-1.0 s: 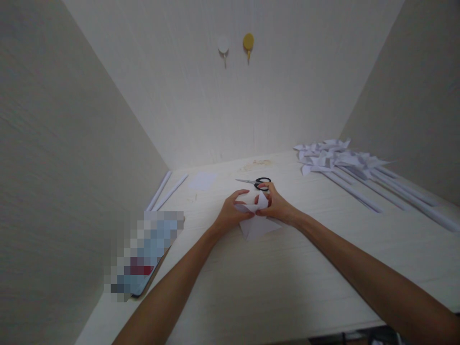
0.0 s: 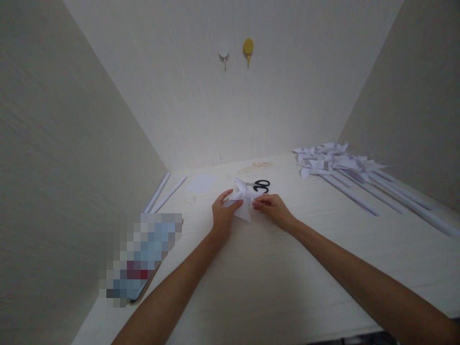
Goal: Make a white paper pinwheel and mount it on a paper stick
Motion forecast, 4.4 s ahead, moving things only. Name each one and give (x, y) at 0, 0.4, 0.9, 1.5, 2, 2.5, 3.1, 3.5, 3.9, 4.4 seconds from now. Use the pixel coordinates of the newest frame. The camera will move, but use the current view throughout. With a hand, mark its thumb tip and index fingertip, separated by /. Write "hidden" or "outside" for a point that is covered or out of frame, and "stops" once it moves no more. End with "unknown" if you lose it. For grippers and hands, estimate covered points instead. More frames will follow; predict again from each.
white paper pinwheel: (244, 199) (247, 199) (247, 200) (248, 201) (249, 203) (248, 212) (247, 207) (236, 198) (241, 200) (242, 199)
left hand: (244, 200)/(233, 190) (248, 203)/(238, 192) (249, 205)/(240, 192) (249, 204)/(239, 192) (250, 204)/(241, 194) (249, 207)/(243, 192) (246, 205)/(230, 189) (235, 195)/(225, 186) (242, 199)/(236, 190) (244, 199)/(237, 191)
right hand: (252, 204)/(252, 208) (252, 203)/(251, 207) (252, 204)/(252, 208) (252, 204)/(259, 200) (253, 203)/(264, 195) (255, 211)/(261, 197) (257, 201)/(263, 186) (253, 219)/(250, 210) (246, 220)/(243, 216) (247, 214)/(246, 213)

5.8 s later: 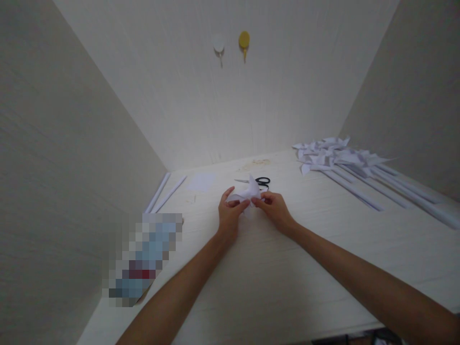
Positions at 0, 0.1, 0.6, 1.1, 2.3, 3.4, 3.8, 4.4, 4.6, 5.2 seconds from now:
white paper pinwheel: (247, 196) (247, 196) (249, 196) (250, 198) (239, 248) (244, 247) (229, 195) (243, 199) (245, 201) (248, 200)
wooden toothpick: (195, 198) (195, 198) (195, 198) (195, 198) (195, 198) (232, 190) (265, 193) (253, 206) (253, 207) hidden
left hand: (250, 201)/(234, 188) (250, 200)/(234, 188) (250, 202)/(234, 189) (250, 203)/(234, 189) (230, 245)/(253, 216) (239, 240)/(252, 209) (228, 197)/(217, 186) (245, 204)/(230, 193) stops
right hand: (251, 200)/(254, 204) (251, 200)/(253, 205) (253, 202)/(255, 198) (253, 203)/(252, 198) (207, 198)/(206, 201) (237, 192)/(232, 192) (270, 193)/(265, 189) (255, 207)/(254, 211) (254, 208)/(257, 215) (255, 209)/(260, 219)

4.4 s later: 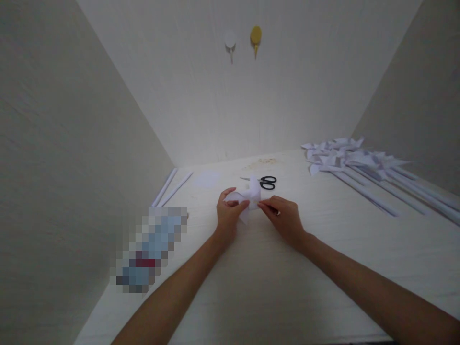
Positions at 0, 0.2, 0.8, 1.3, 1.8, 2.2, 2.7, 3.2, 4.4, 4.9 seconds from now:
white paper pinwheel: (248, 196) (249, 198) (252, 197) (257, 201) (253, 197) (254, 196) (255, 197) stops
right hand: (260, 205)/(258, 208) (259, 206)/(261, 213) (260, 207)/(264, 217) (259, 208)/(263, 219) (263, 204)/(260, 210) (264, 203)/(262, 209) (264, 203)/(262, 209) (263, 204)/(260, 209) stops

